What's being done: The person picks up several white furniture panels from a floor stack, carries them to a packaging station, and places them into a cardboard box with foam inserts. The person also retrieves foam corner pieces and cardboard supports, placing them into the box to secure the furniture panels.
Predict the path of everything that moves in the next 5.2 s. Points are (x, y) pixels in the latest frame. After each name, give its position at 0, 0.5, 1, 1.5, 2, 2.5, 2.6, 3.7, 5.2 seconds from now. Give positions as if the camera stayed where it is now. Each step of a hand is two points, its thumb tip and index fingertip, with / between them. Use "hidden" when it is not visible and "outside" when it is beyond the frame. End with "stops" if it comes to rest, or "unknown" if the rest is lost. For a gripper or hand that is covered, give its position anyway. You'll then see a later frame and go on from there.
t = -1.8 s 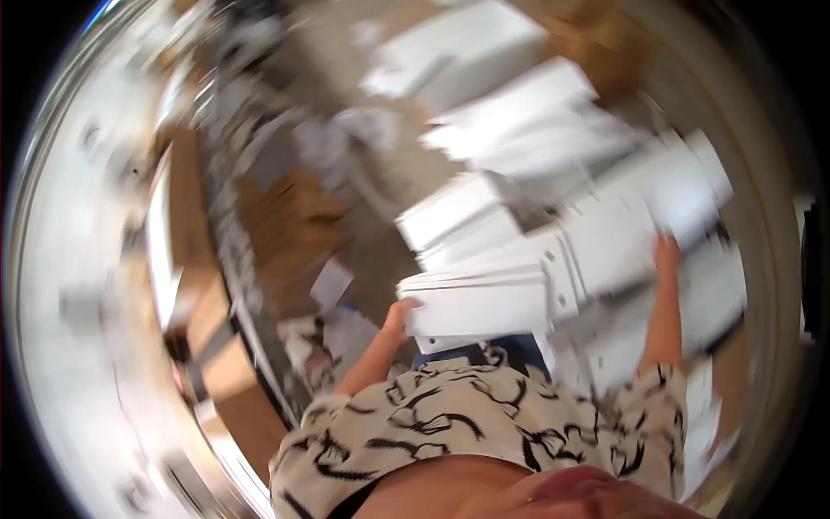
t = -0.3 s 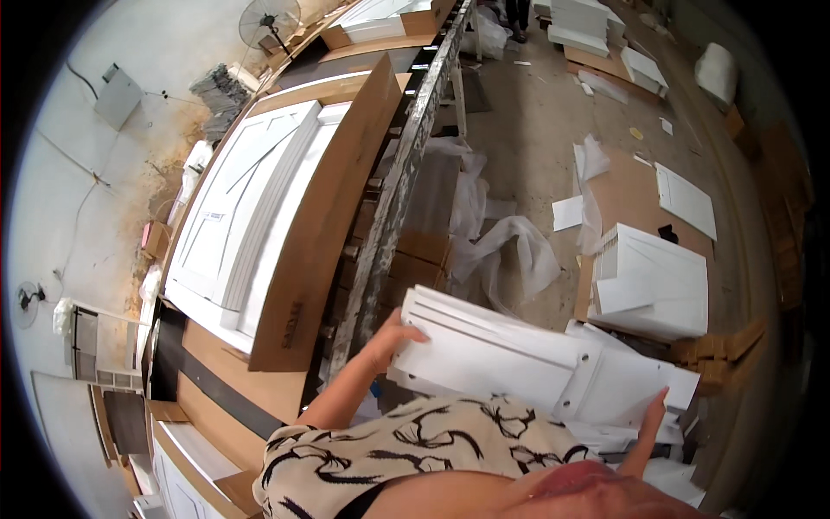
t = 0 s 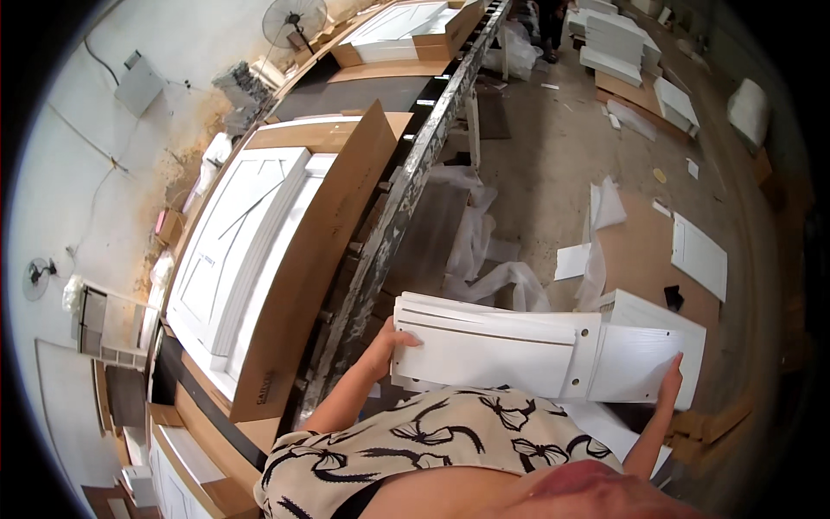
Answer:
stack of white furniture panels: (538, 353) (579, 195) (550, 107) (473, 20) (432, 19) (443, 22) (450, 23) (455, 42) (443, 69)
small white foam block: hidden hidden hidden hidden hidden hidden (413, 34) (409, 49) (430, 11)
left hand: (415, 340)/(414, 318) (487, 167)/(481, 166) (495, 81)/(486, 87) (434, 14)/(434, 25) (414, 11)/(411, 23) (428, 24)/(426, 37) (432, 33)/(430, 44) (445, 38)/(436, 53) (415, 58)/(409, 75)
right hand: (679, 353)/(666, 360) (691, 217)/(691, 237) (643, 117)/(646, 131) outside outside (453, 1)/(461, 3) (459, 3)/(463, 6) (429, 51)/(426, 61) (441, 12)/(433, 10)

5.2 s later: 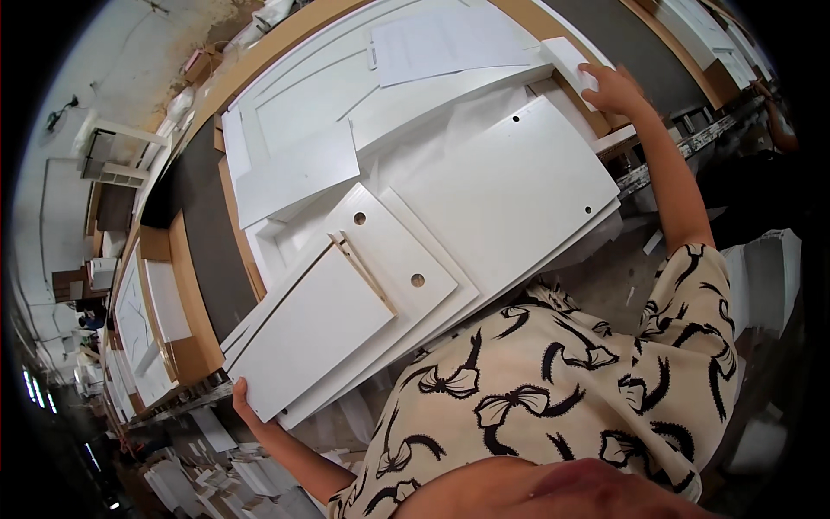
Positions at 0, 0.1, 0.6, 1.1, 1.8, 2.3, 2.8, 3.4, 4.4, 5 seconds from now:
stack of white furniture panels: (409, 259) (410, 256) (415, 259) (409, 280) (388, 249) (377, 203) (312, 264) (309, 259) (382, 260) (382, 258)
small white foam block: (571, 65) (576, 63) (567, 96) (564, 80) hidden hidden hidden hidden hidden hidden
left hand: (240, 380)/(246, 360) (238, 380)/(245, 359) (241, 382)/(247, 360) (253, 384)/(264, 363) (262, 351)/(273, 336) (235, 330)/(252, 311) (202, 381)/(218, 363) (170, 357)/(181, 344) (235, 309)/(254, 303) (234, 308)/(247, 310)
right hand: (590, 90)/(582, 64) (592, 89)/(583, 63) (584, 124)/(579, 104) (590, 95)/(591, 99) (588, 52)/(586, 69) (563, 0)/(569, 7) (473, 40)/(487, 62) (507, 72)/(519, 93) (580, 146)/(579, 155) (554, 156)/(550, 165)

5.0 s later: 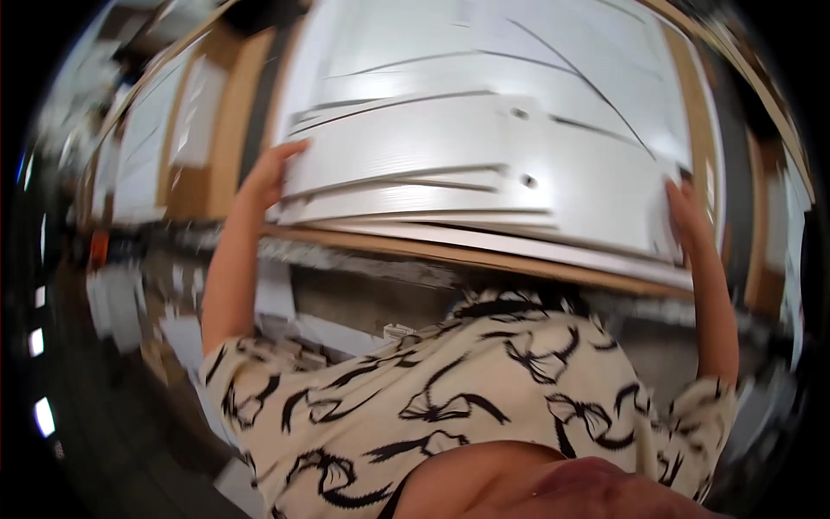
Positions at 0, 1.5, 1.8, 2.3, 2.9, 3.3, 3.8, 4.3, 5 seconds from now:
stack of white furniture panels: (480, 169) (401, 167) (393, 151) (362, 156) (340, 147) (347, 150) (422, 139) (433, 186) (396, 180)
left hand: (306, 143)/(316, 153) (302, 126)/(295, 141) (342, 137)/(317, 145) (323, 134)/(304, 135) (298, 140)/(272, 133) (287, 136)/(254, 122) (286, 161)/(279, 149) (469, 152)/(469, 124) (432, 140)/(441, 110)
right hand: (667, 183)/(659, 188) (615, 219)/(609, 164) (556, 157)/(571, 129) (547, 135)/(558, 109) (508, 131)/(513, 103) (401, 153)/(376, 67) (479, 121)/(420, 56) (667, 231)/(645, 154) (610, 205)/(571, 132)

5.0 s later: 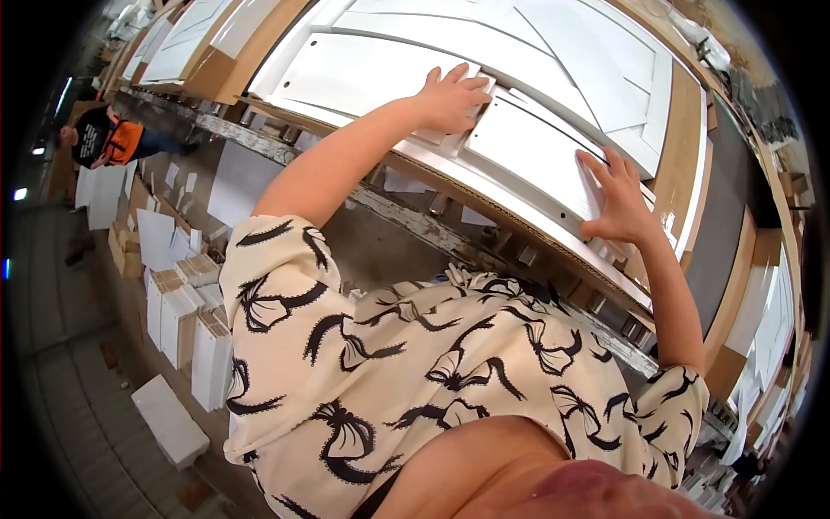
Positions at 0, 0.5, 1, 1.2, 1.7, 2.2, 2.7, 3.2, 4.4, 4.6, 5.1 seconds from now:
stack of white furniture panels: (447, 117) (454, 124) (442, 38) stops
short white foam strip: hidden hidden hidden hidden hidden hidden hidden (258, 227) (269, 227) (269, 227) (216, 201)
long white foam strip: hidden hidden hidden hidden hidden hidden hidden hidden (303, 107) (298, 104) (218, 145)
left hand: (468, 115)/(486, 95) (500, 113)/(507, 89) (508, 138)/(497, 112) (394, 269)/(385, 255) (320, 321)/(312, 314) (281, 307)/(283, 308) (279, 220)/(278, 219) (267, 232)/(272, 233) (276, 230)/(278, 231) (277, 230)/(279, 232) (229, 207)/(233, 203)
right hand: (594, 226)/(585, 157) (578, 225)/(582, 153) (579, 182)/(589, 147) (561, 157)/(554, 127) (339, 259)/(326, 250) (326, 171)/(332, 163) (344, 161)/(355, 157) (285, 150)/(290, 150) (309, 109)/(310, 108) (305, 105)/(306, 103) (225, 149)/(222, 141)

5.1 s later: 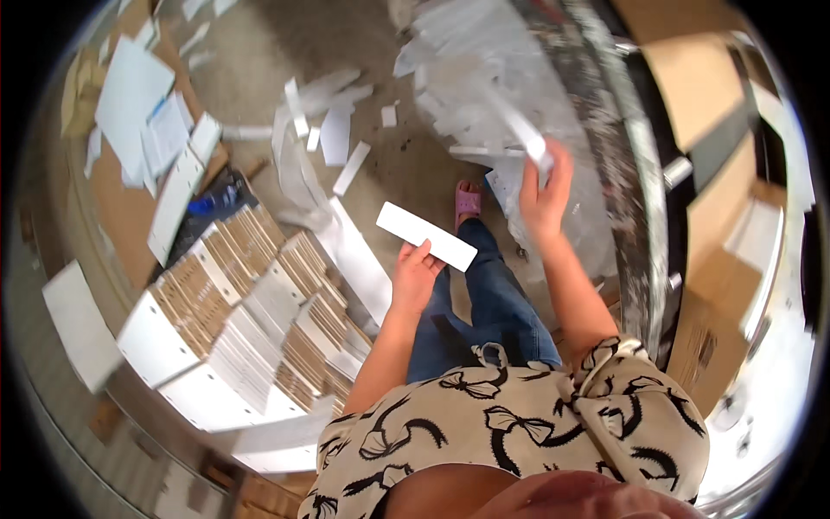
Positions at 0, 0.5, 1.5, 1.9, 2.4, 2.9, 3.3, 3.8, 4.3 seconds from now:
short white foam strip: (425, 236) (705, 381) (731, 403) (716, 408) (708, 384) (707, 395) (707, 395) hidden hidden
long white foam strip: (516, 123) (681, 387) (706, 373) (706, 404) stops
left hand: (426, 245)/(429, 232) (653, 349)/(675, 317) (731, 376)/(734, 355) (711, 383)/(711, 366) (702, 361)/(709, 357) (692, 369)/(706, 362) (700, 368)/(711, 360) (678, 442)/(683, 438) (689, 422)/(692, 408)
right hand: (533, 160)/(548, 144) (650, 394)/(696, 373) (694, 399)/(703, 390) (710, 391)/(714, 376) (699, 353)/(700, 347) (704, 379)/(708, 374) (695, 410)/(699, 406) (619, 474)/(621, 474) (499, 424)/(497, 422)

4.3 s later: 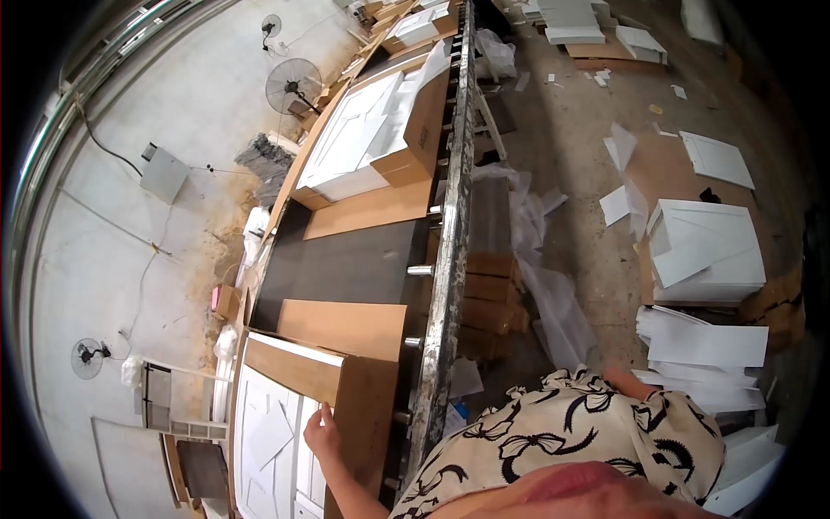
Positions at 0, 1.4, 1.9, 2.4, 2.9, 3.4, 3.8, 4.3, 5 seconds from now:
thin white rectangular board: (353, 149) (353, 149) (353, 149) (353, 149) (353, 149) (359, 166) (334, 116) (348, 126) (348, 126)
left hand: (322, 410)/(322, 417) (314, 431)/(319, 440) (309, 438)/(316, 448) (300, 455)/(306, 461) (341, 211)/(332, 206) (362, 183)/(349, 179) (330, 129)/(328, 128) (399, 96)/(395, 96) (510, 285)/(505, 281)
right hand: (605, 382)/(606, 378) (595, 355)/(601, 352) (600, 354)/(602, 350) (603, 349)/(605, 347) (601, 278)/(604, 276) (605, 258)/(608, 259) (598, 257)/(602, 257) (612, 270)/(616, 270) (627, 338)/(628, 338)

